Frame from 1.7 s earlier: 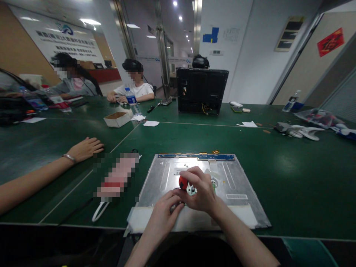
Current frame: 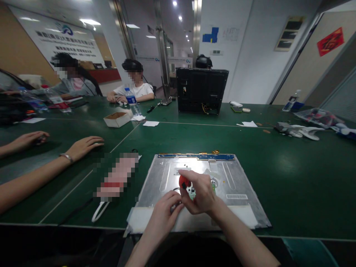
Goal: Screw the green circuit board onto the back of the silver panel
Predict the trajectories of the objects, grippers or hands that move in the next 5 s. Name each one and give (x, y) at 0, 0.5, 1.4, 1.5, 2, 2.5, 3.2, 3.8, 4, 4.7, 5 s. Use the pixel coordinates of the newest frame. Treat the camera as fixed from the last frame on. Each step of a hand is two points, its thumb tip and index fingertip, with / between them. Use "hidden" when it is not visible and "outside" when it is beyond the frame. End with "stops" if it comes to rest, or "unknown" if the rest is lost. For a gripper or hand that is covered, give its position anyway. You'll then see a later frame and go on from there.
orange-handled screwdriver: (184, 182) (181, 183) (183, 183) (182, 183) (194, 176) (220, 157) (223, 164) (217, 156) stops
silver display panel: (200, 193) (200, 193) (200, 193) (200, 193) (200, 193) (200, 193) (193, 192) (191, 178) stops
small black screw: (185, 165) (185, 165) (185, 165) (185, 165) (185, 165) (185, 165) (185, 165) (185, 165) (185, 165) (183, 154) (183, 150)
left hand: (183, 203)/(186, 207) (181, 203)/(184, 206) (182, 203)/(187, 205) (181, 204)/(188, 203) (183, 203)/(186, 207) (178, 197)/(182, 201) (168, 187)/(169, 177) (170, 170)/(167, 168) (170, 163)/(167, 163) (176, 155)/(180, 157) (181, 153)/(182, 156)
right hand: (183, 191)/(178, 174) (177, 191)/(175, 172) (183, 192)/(178, 173) (182, 192)/(177, 174) (193, 182)/(194, 163) (217, 158)/(224, 147) (223, 158)/(226, 158) unknown

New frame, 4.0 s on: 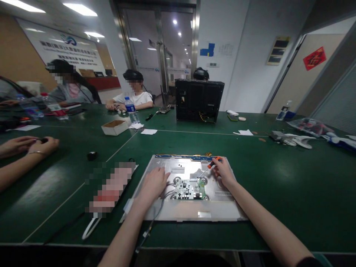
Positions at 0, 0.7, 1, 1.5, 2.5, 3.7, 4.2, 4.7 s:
orange-handled screwdriver: (213, 164) (214, 165) (215, 164) (217, 162) (219, 160) (212, 159) (211, 159) (208, 159)
small black screw: (179, 165) (180, 163) (180, 163) (203, 177) hidden hidden hidden hidden
left hand: (168, 173)/(165, 173) (174, 165)/(177, 167) (179, 163)/(180, 165) (199, 178)/(202, 181) stops
right hand: (211, 157)/(215, 159) (213, 158)/(216, 159) (214, 157)/(217, 159) (217, 155)/(220, 156) (220, 153)/(222, 153) (208, 161)/(211, 151) (207, 163)/(210, 151) (207, 164)/(208, 151)

